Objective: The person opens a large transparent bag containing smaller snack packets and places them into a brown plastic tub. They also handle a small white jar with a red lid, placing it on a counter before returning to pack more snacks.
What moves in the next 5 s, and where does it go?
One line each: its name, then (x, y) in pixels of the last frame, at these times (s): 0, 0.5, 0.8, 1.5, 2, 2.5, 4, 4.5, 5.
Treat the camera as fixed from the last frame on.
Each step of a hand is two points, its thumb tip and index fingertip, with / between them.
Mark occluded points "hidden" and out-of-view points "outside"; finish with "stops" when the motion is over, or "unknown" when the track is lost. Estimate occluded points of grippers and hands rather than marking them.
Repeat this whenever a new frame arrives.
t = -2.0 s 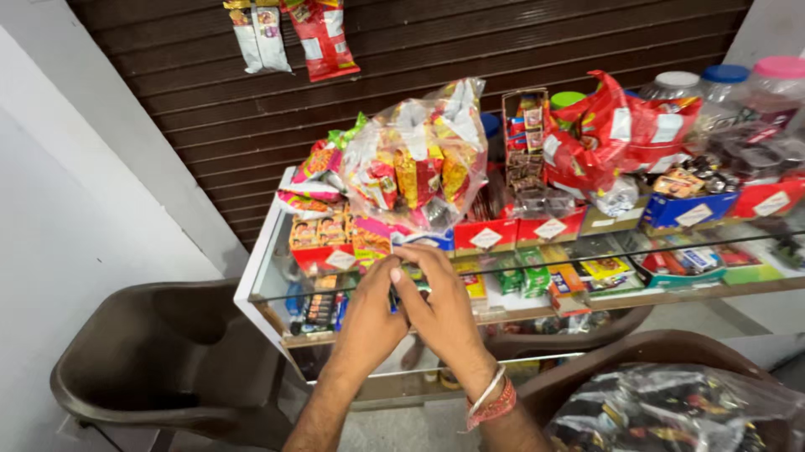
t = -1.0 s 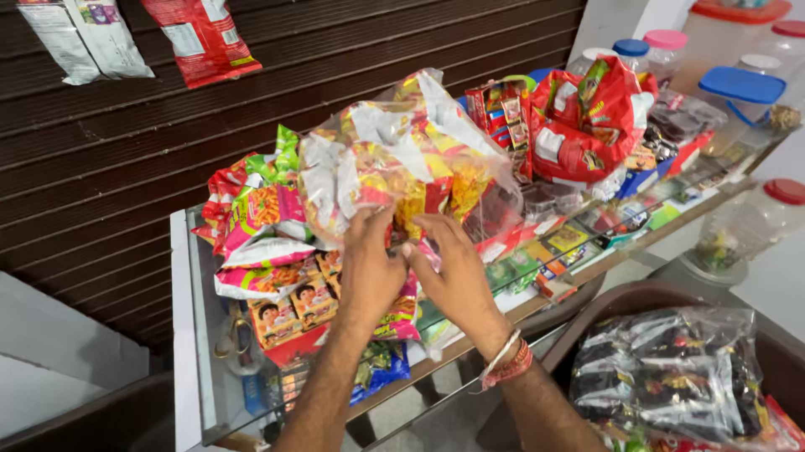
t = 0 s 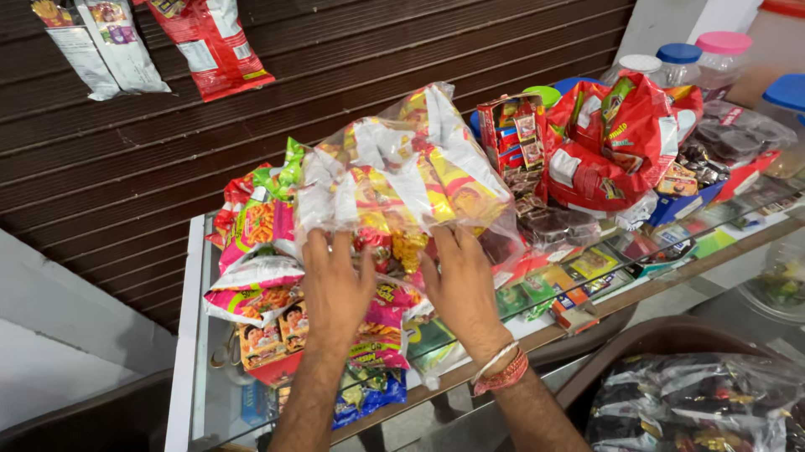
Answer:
strip of red and yellow snack packets: (392, 229) (398, 236) (395, 244) (361, 285) (363, 263) (358, 285) (412, 344) (435, 332) (446, 342)
large transparent bag of snack packets: (402, 182) (401, 184) (395, 190) (384, 197) stops
left hand: (371, 250)/(349, 238) (380, 279)/(360, 270) (353, 293)/(340, 280) (241, 308)/(221, 286) (246, 242)/(233, 216) (206, 255)/(211, 251) (401, 232)/(401, 225) (385, 231)/(395, 229) (404, 206)/(414, 219)
right hand: (424, 259)/(434, 232) (448, 259)/(446, 248) (459, 258)/(456, 236) (457, 282)/(459, 276) (458, 279)/(466, 277) (480, 283)/(486, 281) (411, 278)/(410, 253) (459, 224)/(453, 209) (490, 211)/(491, 242)

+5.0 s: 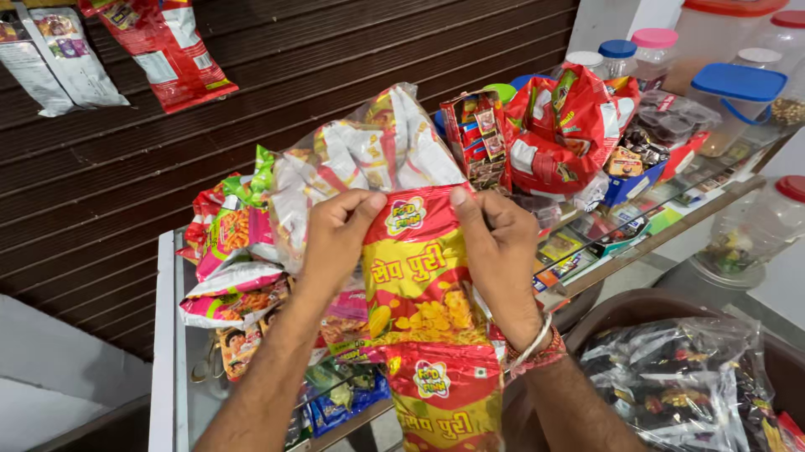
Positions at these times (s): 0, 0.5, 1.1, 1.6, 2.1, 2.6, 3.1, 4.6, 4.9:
strip of red and yellow snack packets: (430, 326) (437, 317) (446, 315) (450, 313) (426, 277) (431, 245) (411, 266) (413, 351) (447, 363)
left hand: (378, 199)/(389, 211) (383, 172)/(395, 183) (429, 229)/(435, 202) (417, 219)/(424, 198) (371, 177)/(382, 173) (395, 216)/(407, 206) (359, 204)/(377, 194) (376, 301)/(401, 294) (410, 328)/(438, 330)
right hand: (459, 194)/(462, 224) (433, 254)/(444, 218) (438, 251)/(445, 231) (463, 221)/(454, 217) (444, 232)/(450, 193) (456, 237)/(456, 207) (426, 310)/(444, 252) outside/(432, 420) outside

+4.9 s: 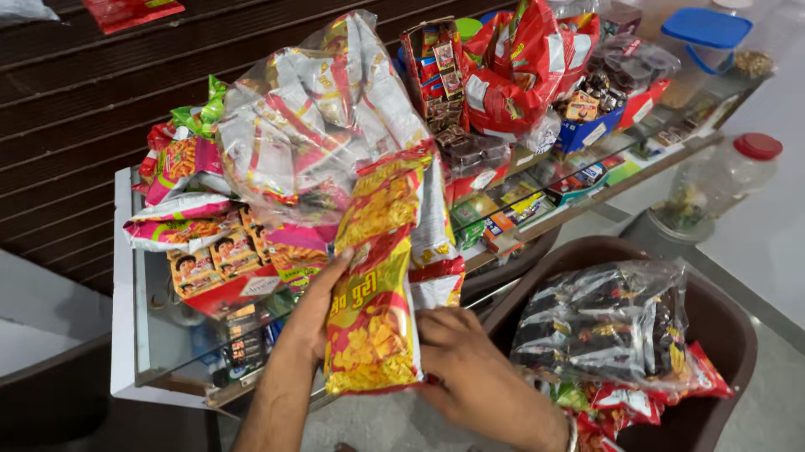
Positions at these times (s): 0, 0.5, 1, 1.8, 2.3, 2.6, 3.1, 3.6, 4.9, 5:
strip of red and yellow snack packets: (380, 282) (387, 317) (364, 328) (388, 311) (412, 298) (408, 298) (401, 310) (415, 316) (432, 305) (428, 309)
left hand: (350, 254)/(379, 258) (363, 273)/(393, 276) (347, 289)/(371, 292) (367, 315)/(385, 292) (375, 257)/(397, 252) (369, 240)/(397, 241) (364, 243)/(386, 233) (370, 237)/(394, 237) (404, 254)/(407, 238) (400, 254)/(402, 237)
right hand: (414, 394)/(397, 354) outside/(389, 399) (426, 310)/(429, 282) (370, 219)/(396, 192) (403, 202)/(431, 174) (406, 206)/(431, 177) (401, 199)/(412, 206) (423, 213)/(433, 214) (460, 221)/(455, 234) (457, 223)/(453, 231)

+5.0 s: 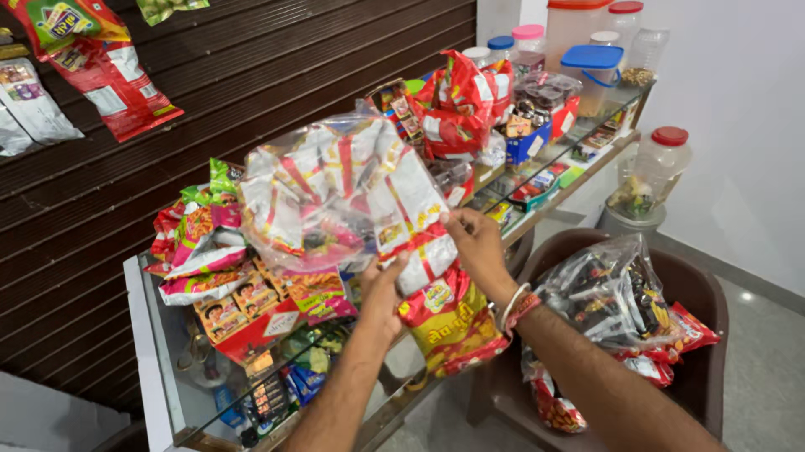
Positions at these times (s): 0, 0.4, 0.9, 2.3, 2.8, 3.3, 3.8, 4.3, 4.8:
strip of red and yellow snack packets: (438, 295) (431, 301) (414, 282) (420, 263) (409, 267) (412, 260) (407, 237) (393, 236) (424, 250)
large transparent bag of snack packets: (330, 191) (335, 193) (329, 191) (281, 195) stops
left hand: (405, 255)/(402, 244) (393, 256)/(388, 242) (390, 274)/(386, 257) (380, 203)/(383, 191) (376, 198)/(368, 181) (372, 188)/(361, 164) (355, 137)/(351, 119) (319, 118)/(307, 102) (333, 148)/(327, 131)
right hand: (444, 217)/(442, 227) (445, 207)/(441, 213) (427, 189)/(421, 173) (438, 198)/(435, 207) (423, 185)/(419, 192) (420, 174)/(423, 184) (435, 266)/(429, 245) (435, 331)/(428, 313) (503, 282)/(496, 263)

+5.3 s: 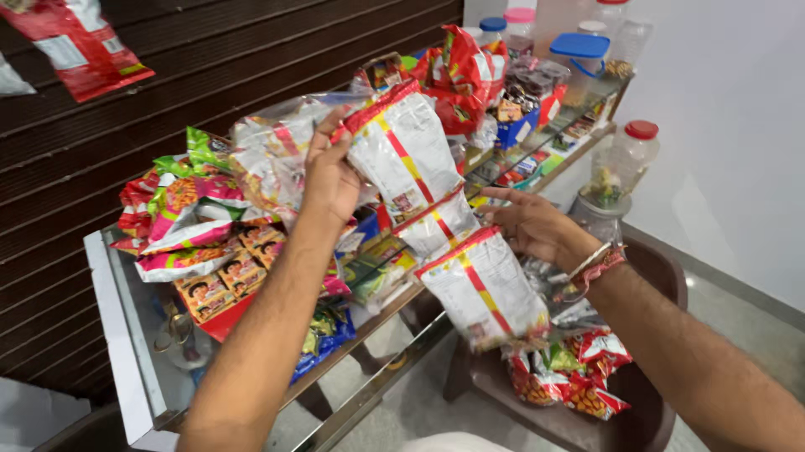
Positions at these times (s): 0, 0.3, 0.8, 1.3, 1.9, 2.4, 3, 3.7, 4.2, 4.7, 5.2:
strip of red and yellow snack packets: (440, 226) (444, 205) (449, 203) (446, 212) (426, 225) (414, 244) (435, 285) (434, 293) (439, 285) (434, 288) (435, 292)
left hand: (348, 135)/(341, 112) (358, 143)/(350, 121) (359, 140)/(354, 115) (387, 149)/(386, 113) (398, 159)/(390, 136) (398, 163)/(369, 117) (416, 219)/(378, 176) (419, 234)/(382, 196) (404, 288)/(404, 257) (433, 318)/(412, 272) (425, 301)/(416, 271)
right hand: (493, 213)/(483, 194) (494, 186)/(474, 160) (478, 179)/(474, 170) (480, 182)/(469, 187) (464, 171)/(466, 146) (431, 218)/(415, 196) (433, 181)/(429, 184) (450, 210)/(441, 212) (455, 206)/(445, 208) (448, 200)/(440, 211) (441, 215)/(437, 217)

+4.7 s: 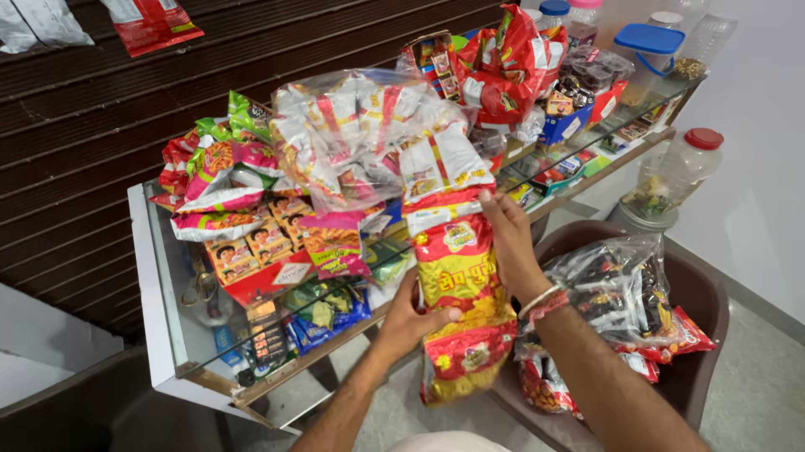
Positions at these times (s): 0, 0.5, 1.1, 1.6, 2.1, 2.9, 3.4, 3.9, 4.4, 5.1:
strip of red and yellow snack packets: (459, 282) (459, 287) (469, 265) (461, 270) (465, 274) (462, 274) (448, 258) (446, 254) (455, 232) (438, 230)
large transparent bag of snack packets: (358, 136) (358, 136) (358, 136) (358, 136) (358, 136) (358, 136) (358, 136) (377, 128) (378, 125) (354, 132)
left hand: (455, 314)/(438, 263) (448, 295)/(442, 262) (470, 281)/(458, 239) (431, 222)/(431, 215) (436, 233)/(440, 224) (442, 249)/(444, 237) (424, 265)/(415, 253) (444, 170)/(463, 160) (450, 156)/(465, 148) (438, 164)/(452, 160)
right hand: (486, 194)/(475, 203) (476, 209)/(471, 210) (488, 185)/(477, 199) (485, 212)/(481, 221) (489, 225)/(489, 231) (457, 191)/(473, 184) (439, 178)/(467, 161) (438, 199)/(444, 172) (445, 185)/(452, 175) (444, 173)/(452, 185)

